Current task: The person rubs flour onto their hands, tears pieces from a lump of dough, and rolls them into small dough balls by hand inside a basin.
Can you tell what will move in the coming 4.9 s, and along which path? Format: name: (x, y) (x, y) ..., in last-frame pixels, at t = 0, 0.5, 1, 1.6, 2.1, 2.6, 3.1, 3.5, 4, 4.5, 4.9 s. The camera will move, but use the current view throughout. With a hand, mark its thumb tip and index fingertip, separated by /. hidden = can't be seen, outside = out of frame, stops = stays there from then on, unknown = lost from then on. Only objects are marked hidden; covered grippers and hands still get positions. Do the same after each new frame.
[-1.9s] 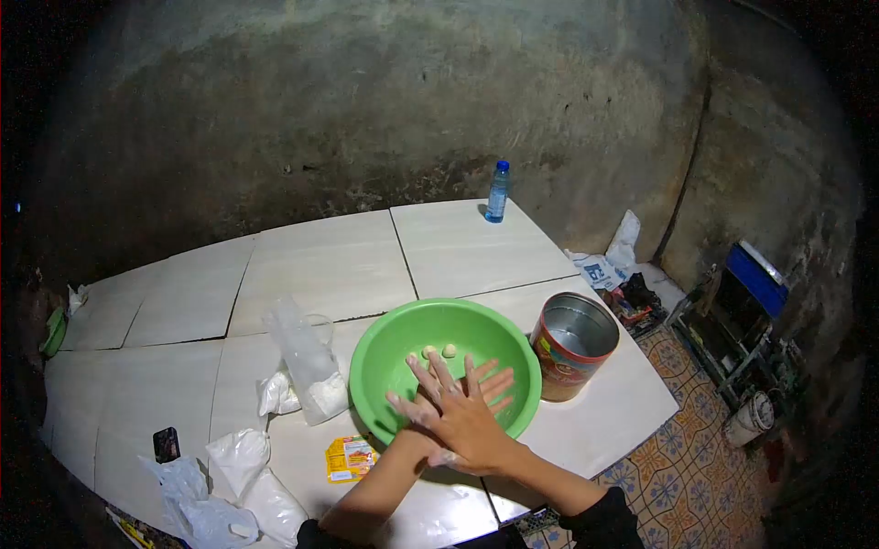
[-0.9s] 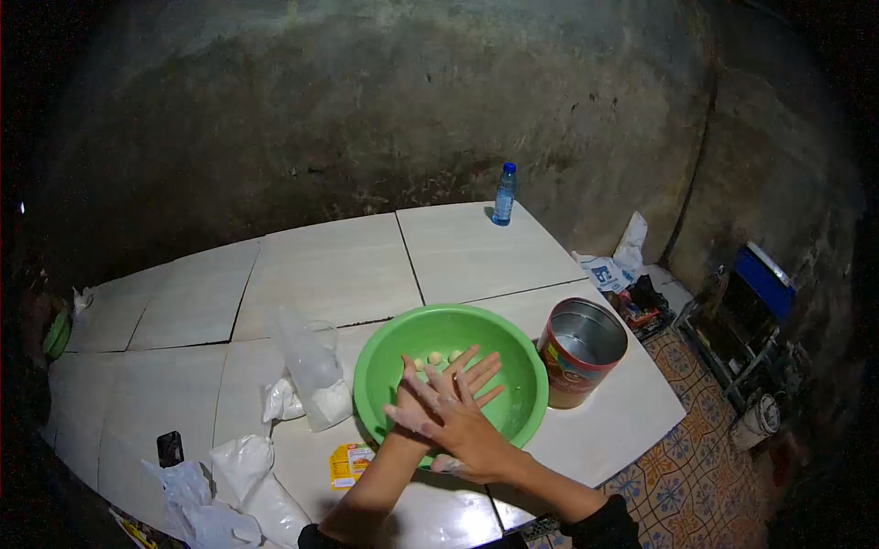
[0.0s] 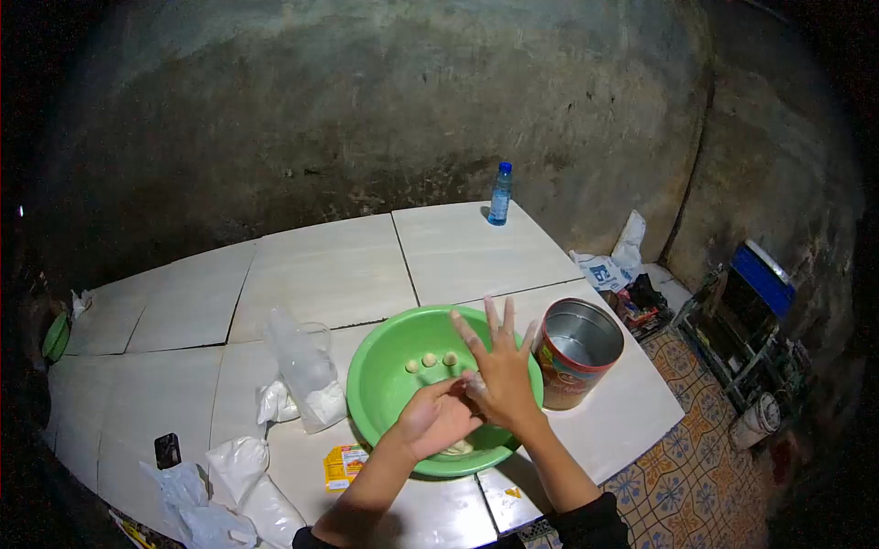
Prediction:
small pale dough ball: hidden hidden hidden (438, 401) (445, 400) (435, 398) hidden hidden hidden hidden (470, 380)
left hand: (459, 369)/(490, 362) (440, 356)/(471, 362) (415, 350)/(480, 355) (395, 350)/(463, 343) (387, 349)/(451, 328) (427, 352)/(469, 342) (397, 346)/(465, 338) (391, 351)/(467, 340) (404, 349)/(480, 346) (444, 362)/(494, 364) (467, 375)/(480, 362)
right hand: (449, 370)/(455, 316) (449, 382)/(449, 335) (429, 440)/(426, 367) (463, 403)/(462, 362) (459, 418)/(445, 393) (443, 414)/(445, 391) (408, 449)/(410, 377) (404, 462)/(391, 394) (431, 434)/(427, 366) (432, 416)/(435, 347) (515, 350)/(513, 328)

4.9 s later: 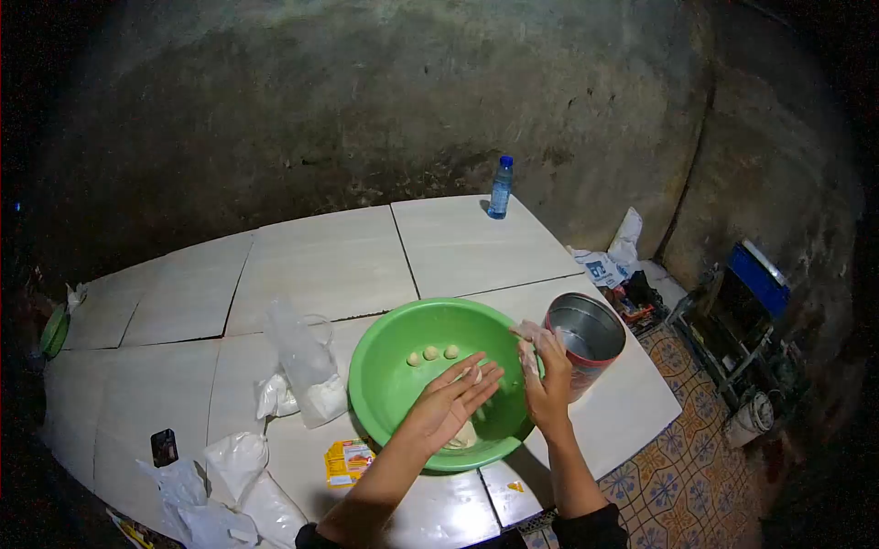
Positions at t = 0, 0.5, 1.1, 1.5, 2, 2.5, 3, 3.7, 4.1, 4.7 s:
small pale dough ball: (475, 373) (447, 394) (453, 394) (456, 395) (456, 401) (456, 407) (456, 413) (483, 384) (478, 379) (475, 384)
left hand: (473, 369)/(485, 356) (445, 356)/(468, 359) (402, 346)/(473, 340) (405, 345)/(482, 345) (427, 350)/(495, 357) (425, 349)/(491, 351) (414, 345)/(480, 341) (477, 386)/(479, 376) (470, 381)/(472, 370) (474, 382)/(473, 373)
right hand: (522, 344)/(520, 321) (487, 392)/(484, 372) (443, 435)/(448, 372) (454, 424)/(453, 372) (440, 437)/(437, 371) (457, 438)/(442, 380) (463, 421)/(462, 399) (493, 387)/(497, 363) (483, 384)/(484, 372) (492, 383)/(489, 365)

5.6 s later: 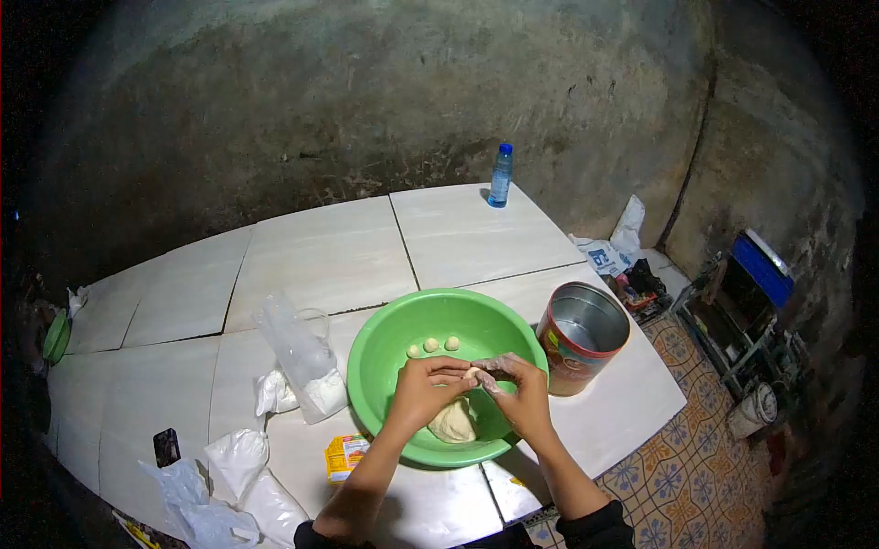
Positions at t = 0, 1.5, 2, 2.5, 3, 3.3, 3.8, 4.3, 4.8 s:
small pale dough ball: (472, 375) (478, 365) (470, 366) (471, 363) (469, 360) (466, 359) (469, 362) (463, 362) (470, 355)
left hand: (474, 382)/(472, 363) (471, 371)/(467, 340) (466, 365)/(466, 352) (470, 366)/(467, 350) (461, 355)/(461, 343) (461, 360)/(462, 346) (464, 357)/(462, 344) (461, 360)/(457, 345) (466, 365)/(465, 339)
right hand: (482, 375)/(481, 358) (486, 364)/(491, 349) (491, 362)/(492, 342) (478, 369)/(483, 349) (480, 363)/(483, 350) (480, 363)/(480, 348) (475, 358)/(479, 348) (485, 362)/(476, 340) (483, 357)/(487, 343)

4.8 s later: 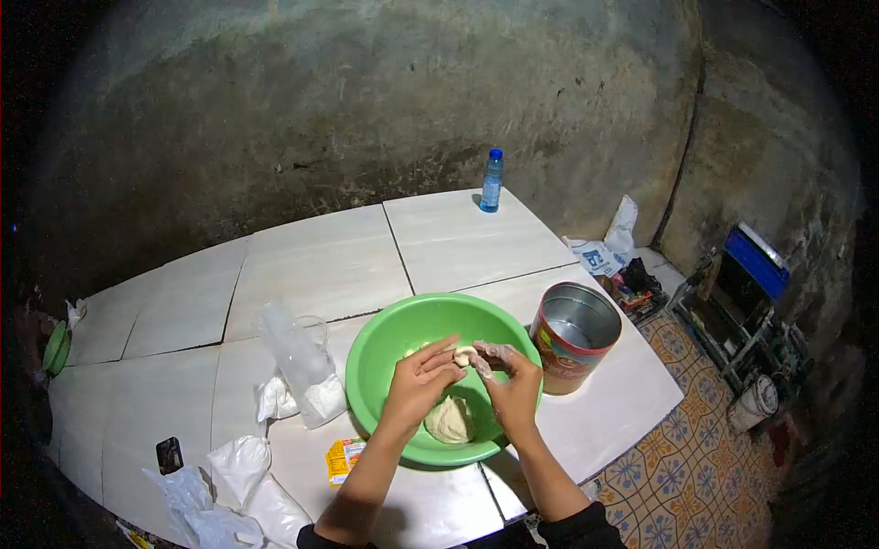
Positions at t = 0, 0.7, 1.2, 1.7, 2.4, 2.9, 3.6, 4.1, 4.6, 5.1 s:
small pale dough ball: (464, 355) (461, 357) (462, 359) (468, 356) (455, 372) stops
left hand: (461, 365)/(459, 340) (456, 357)/(453, 345) (462, 363)/(460, 348) (458, 365)/(458, 342) (433, 350)/(463, 351) (404, 338)/(459, 340) (420, 342)/(463, 340) (424, 343)/(464, 339) (421, 345)/(459, 340) (428, 345)/(462, 343)
right hand: (477, 357)/(480, 343) (469, 360)/(474, 347) (472, 363)/(474, 348) (478, 357)/(482, 342) (486, 357)/(480, 337) (457, 366)/(464, 348) (460, 365)/(466, 352) (456, 372)/(461, 352) (461, 372)/(461, 355) (475, 377)/(464, 358)

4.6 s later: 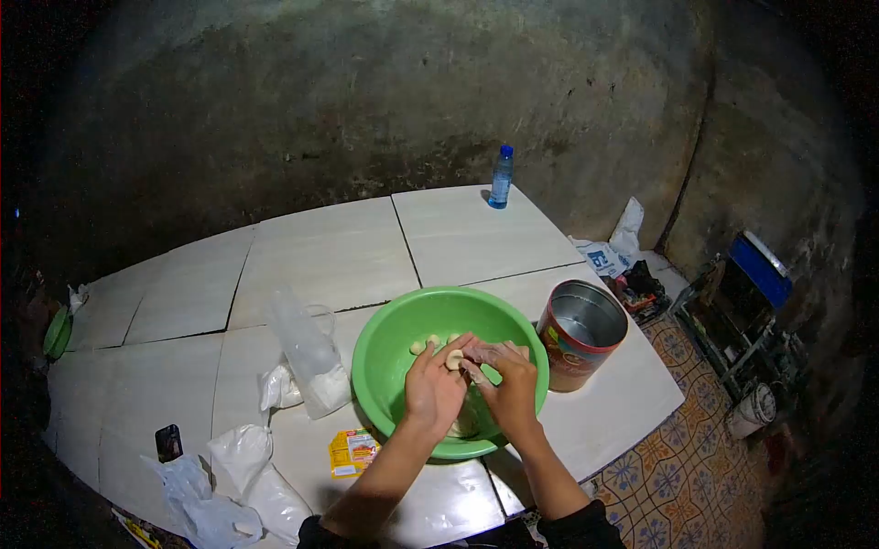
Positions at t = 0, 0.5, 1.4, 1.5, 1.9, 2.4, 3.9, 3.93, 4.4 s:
small pale dough ball: (455, 360) (458, 361) (471, 371) (472, 371) (474, 372) (470, 370) (463, 359) (463, 359) (488, 353)
left hand: (430, 337)/(468, 333) (438, 337)/(471, 337) (457, 349)/(484, 351) (459, 349)/(484, 352) (460, 350)/(485, 352) (456, 348)/(485, 350) (446, 341)/(464, 326) (447, 341)/(464, 325) (472, 348)/(464, 325)
right hand: (469, 365)/(471, 348) (483, 370)/(473, 352) (489, 361)/(492, 350) (485, 367)/(489, 355) (485, 368)/(487, 354) (490, 366)/(490, 350) (471, 371)/(475, 348) (471, 370)/(475, 347) (486, 355)/(505, 335)

